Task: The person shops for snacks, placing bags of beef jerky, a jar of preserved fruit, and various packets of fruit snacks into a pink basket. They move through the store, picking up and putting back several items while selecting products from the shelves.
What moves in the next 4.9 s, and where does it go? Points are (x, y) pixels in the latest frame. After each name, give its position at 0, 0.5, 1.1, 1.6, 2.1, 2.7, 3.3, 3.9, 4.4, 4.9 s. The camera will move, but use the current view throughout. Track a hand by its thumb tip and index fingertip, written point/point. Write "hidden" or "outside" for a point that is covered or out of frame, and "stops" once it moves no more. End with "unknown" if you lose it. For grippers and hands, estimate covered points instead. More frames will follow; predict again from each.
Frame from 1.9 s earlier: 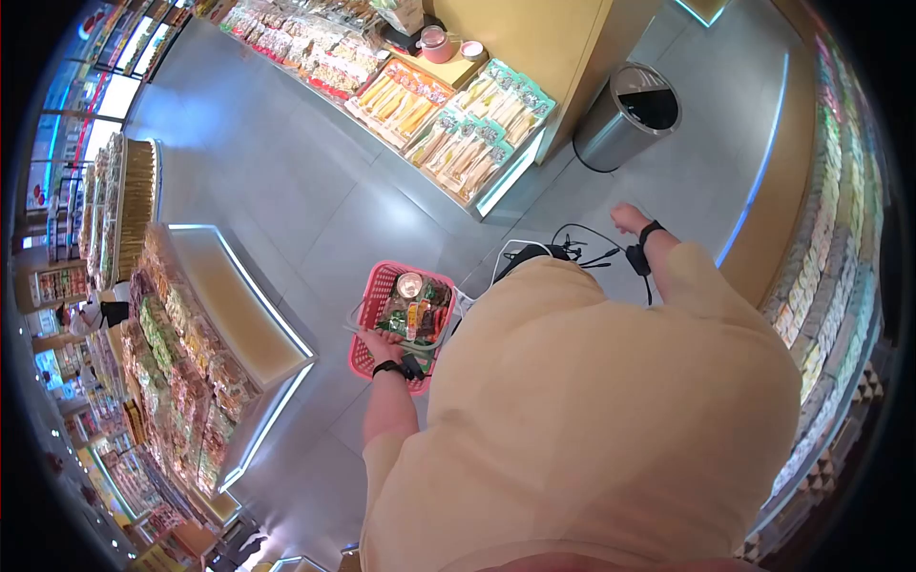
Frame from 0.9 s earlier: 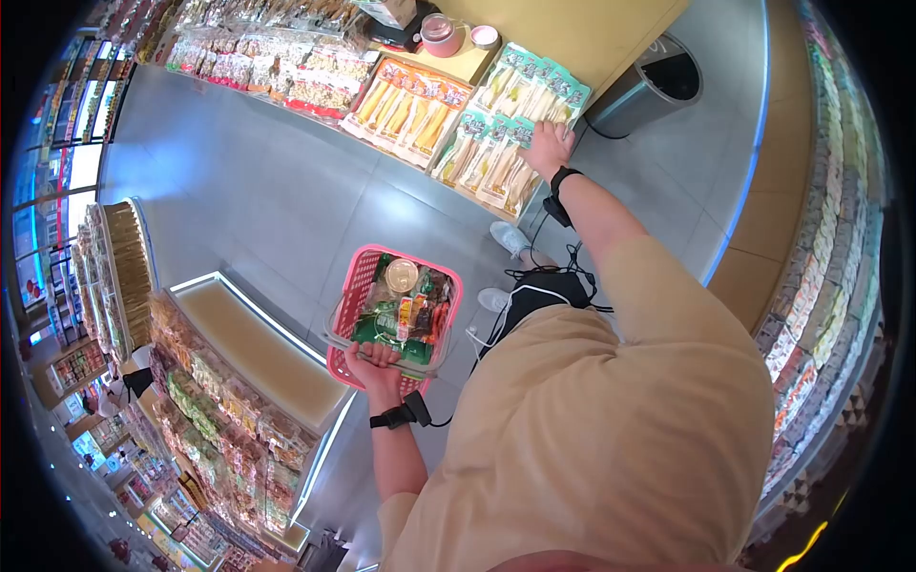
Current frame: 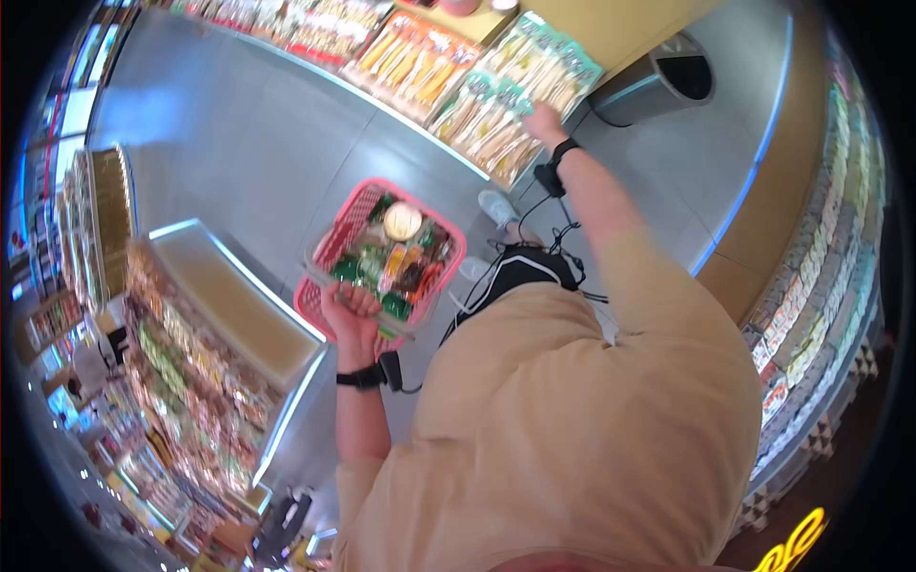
pink shopping basket: (381, 266) (366, 274) (377, 265) (373, 257) (367, 265) (357, 278) (359, 281) (351, 282) (355, 280) (362, 264)
teal-topped packet of snack sticks: (512, 139) (510, 121) (376, 254) (362, 252) (361, 259) (358, 260) (355, 261) hidden hidden hidden
teal-topped packet of snack sticks: hidden hidden hidden (472, 130) (472, 115) (408, 231) (434, 158) (366, 249) (372, 254) (364, 229)
right hand: (523, 120)/(529, 110) (527, 104)/(526, 90) (387, 259)/(393, 233) (493, 126)/(475, 116) (477, 126)/(468, 98) (402, 249)/(400, 222) (443, 176)/(443, 146) (388, 269)/(371, 258) (387, 272)/(378, 257) (394, 248)/(386, 240)

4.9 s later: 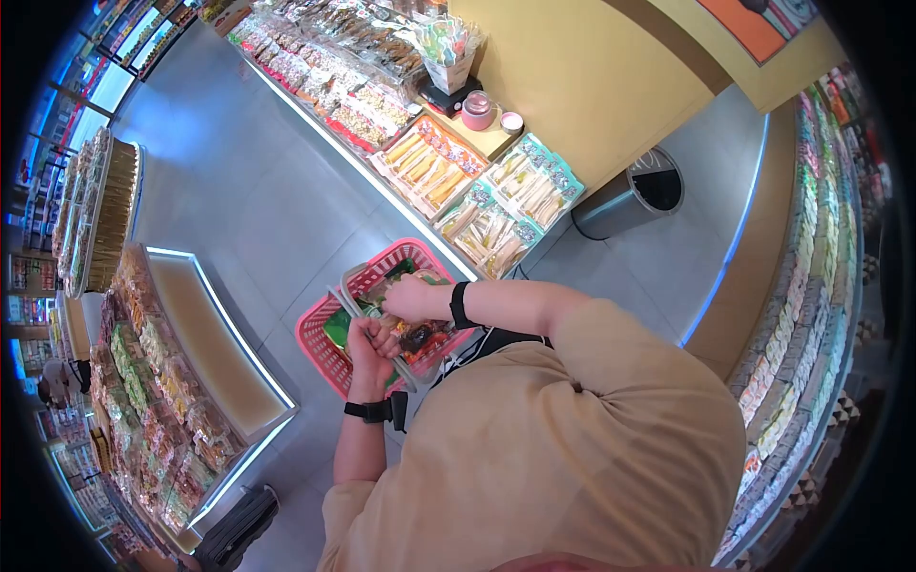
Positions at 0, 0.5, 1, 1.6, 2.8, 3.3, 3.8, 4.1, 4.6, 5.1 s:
pink shopping basket: (384, 317) (385, 308) (385, 300) (379, 283) (325, 278) (295, 270) (288, 277) (271, 285) (248, 292) (228, 253)
teal-topped packet of snack sticks: (381, 295) (412, 276) (376, 299) (396, 284) (338, 273) (311, 270) (306, 279) (291, 288) (260, 294) (237, 253)
large wrapped lollipop: hidden hidden hidden hidden (454, 17) (439, 127) (317, 243) (308, 256) (266, 258) (225, 235)
left hand: (367, 317)/(370, 336) (362, 307)/(365, 326) (375, 296)/(374, 313) (361, 292)/(360, 310) (305, 284)/(306, 303) (287, 266)/(283, 281) (270, 271)/(266, 287) (262, 281)/(259, 296) (232, 289)/(231, 303) (211, 248)/(210, 261)
right hand: (405, 315)/(399, 308) (439, 283)/(431, 263) (395, 305)/(392, 296) (394, 262)/(392, 244) (474, 20)/(483, 21) (477, 130)/(485, 129) (334, 227)/(337, 231) (323, 238)/(332, 240) (273, 255)/(291, 252) (354, 208)/(363, 206)

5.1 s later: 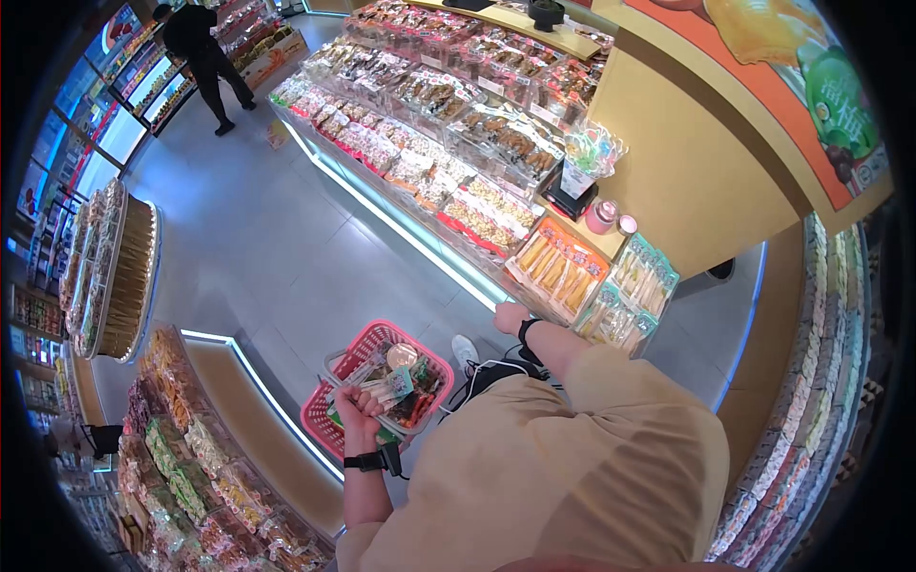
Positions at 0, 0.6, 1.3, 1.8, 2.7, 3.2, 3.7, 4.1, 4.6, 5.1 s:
pink shopping basket: (378, 390) (302, 324) (283, 261) (291, 209) (310, 190) (296, 175) (290, 174) (284, 172) (281, 168) (268, 201)
teal-topped packet of snack sticks: (386, 388) (308, 323) (288, 256) (291, 209) (308, 188) (300, 176) (297, 176) (294, 174) (293, 172) (301, 229)
large wrapped lollipop: (368, 368) (318, 295) (287, 241) (299, 192) (313, 174) (308, 160) (303, 158) (296, 155) hidden hidden
red and white bag of nuts: (497, 237) (497, 237) (497, 237) (497, 237) (487, 229) (492, 233) (471, 218) (340, 168) (315, 184) (317, 212)
left hand: (350, 384)/(351, 400) (273, 314)/(274, 329) (267, 243)/(262, 253) (269, 194)/(259, 203) (286, 171)/(275, 179) (283, 167)/(274, 174) (285, 165)/(276, 173) (285, 163)/(278, 173) (284, 163)/(274, 174) (279, 192)/(268, 202)
right hand: (496, 320)/(501, 316) (481, 287)/(494, 293) (466, 250)/(476, 257) (491, 233)/(516, 216) (483, 233)/(504, 217) (482, 233)/(497, 224) (461, 213)/(476, 205) (337, 165)/(346, 163) (307, 176)/(326, 181) (314, 211)/(330, 208)

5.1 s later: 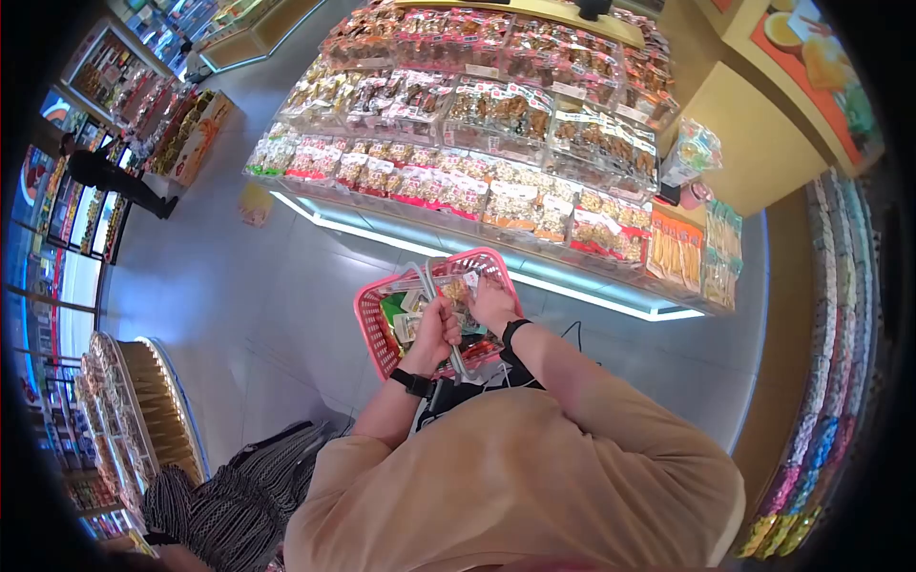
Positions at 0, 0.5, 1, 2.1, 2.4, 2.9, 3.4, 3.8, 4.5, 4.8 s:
pink shopping basket: (437, 317) (540, 373) (704, 411) (822, 322) (828, 275) (820, 200) (807, 143) (796, 107) (770, 60) (766, 47)
teal-topped packet of snack sticks: (514, 332) (571, 392) (718, 429) (833, 330) (838, 282) (830, 203) (815, 145) (803, 108) (776, 59) (767, 49)
red and white bag of nuts: (467, 295) (572, 357) hidden hidden hidden (824, 190) (813, 142) (800, 105) (773, 58) (765, 47)
left hand: (448, 298)/(438, 318) (573, 357)/(560, 369) (726, 404)/(719, 408) (835, 318)/(834, 313) (838, 267)/(836, 264) (826, 192)/(825, 190) (811, 135)/(810, 133) (799, 100)/(798, 99) (771, 52)/(770, 51) (763, 42)/(762, 40)
right hand: (469, 296)/(485, 284) (592, 388)/(596, 382) (703, 448)/(698, 449) (811, 366)/(810, 370) (824, 311)/(823, 314) (824, 228)/(825, 232) (813, 169)/(814, 172) (803, 129)/(802, 132) (777, 78)/(778, 82) (772, 65)/(772, 69)

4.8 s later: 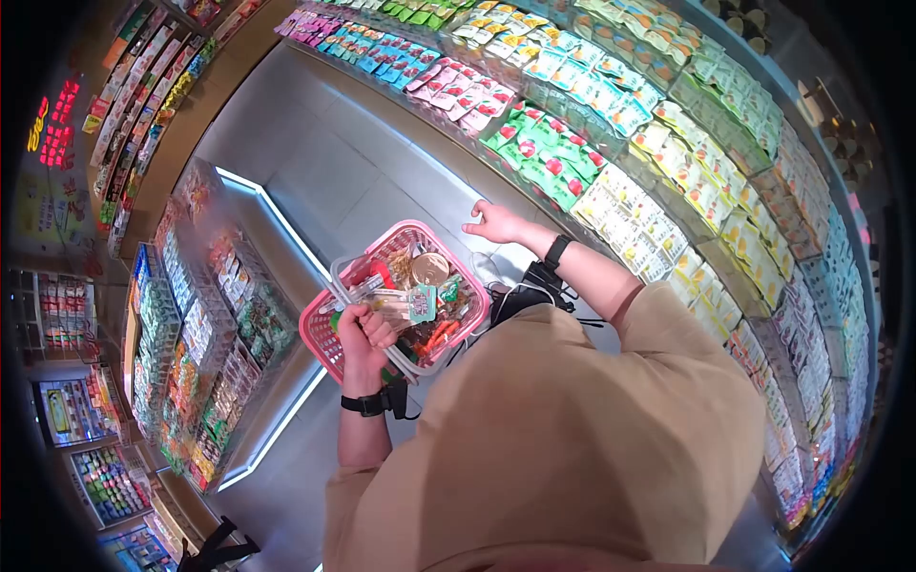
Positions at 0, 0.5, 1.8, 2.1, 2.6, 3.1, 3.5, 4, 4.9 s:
pink shopping basket: (395, 305) (292, 169) (270, 78) (271, 64) (268, 62) (272, 57) (271, 58) (268, 68) (261, 69)
teal-topped packet of snack sticks: (404, 303) (294, 168) (268, 77) (273, 63) (272, 62) (275, 61) (277, 59) (275, 68) (269, 69)
red and white bag of nuts: (386, 270) (285, 150) (278, 63) (278, 53) (278, 51) (287, 44) hidden hidden hidden
pink fruit snack packets: (434, 89) (434, 89) (437, 94) (447, 91) (367, 46) (300, 86) (289, 73) (280, 81) (277, 83)
left hand: (364, 305)/(358, 323) (259, 179)/(257, 189) (249, 75)/(242, 81) (258, 62)/(251, 66) (264, 60)/(257, 64) (268, 56)/(262, 61) (262, 59)/(256, 64) (255, 67)/(250, 72) (252, 70)/(246, 76)
right hand: (464, 228)/(475, 214) (402, 72)/(429, 80) (409, 71)/(431, 81) (412, 74)/(432, 82) (326, 35)/(345, 33) (280, 78)/(295, 67) (358, 47)/(374, 50) (363, 52)/(392, 45) (371, 47)/(393, 43)

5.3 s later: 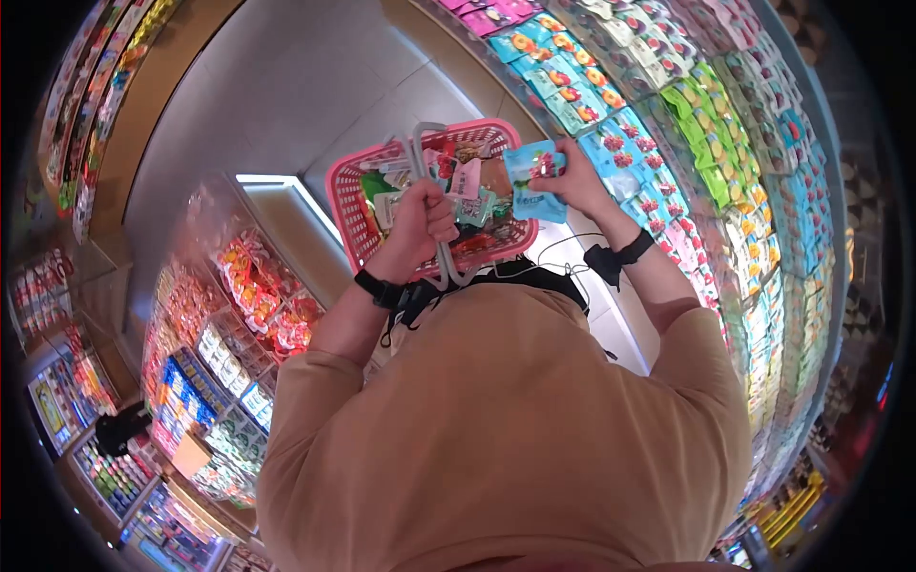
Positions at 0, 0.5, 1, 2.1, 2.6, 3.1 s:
pink shopping basket: (432, 202) (330, 195) (279, 149) (228, 13) outside outside
pink fruit snack packets: (455, 176) (327, 192) (295, 119) outside outside outside
blue fruit snack packets: (535, 180) hidden hidden outside outside outside
left hand: (440, 188)/(423, 207) (351, 167)/(343, 185) (288, 122)/(282, 137) outside/(230, 1) outside outside
right hand: (534, 187)/(553, 153) (398, 216)/(388, 212) (320, 167)/(320, 166) outside outside outside

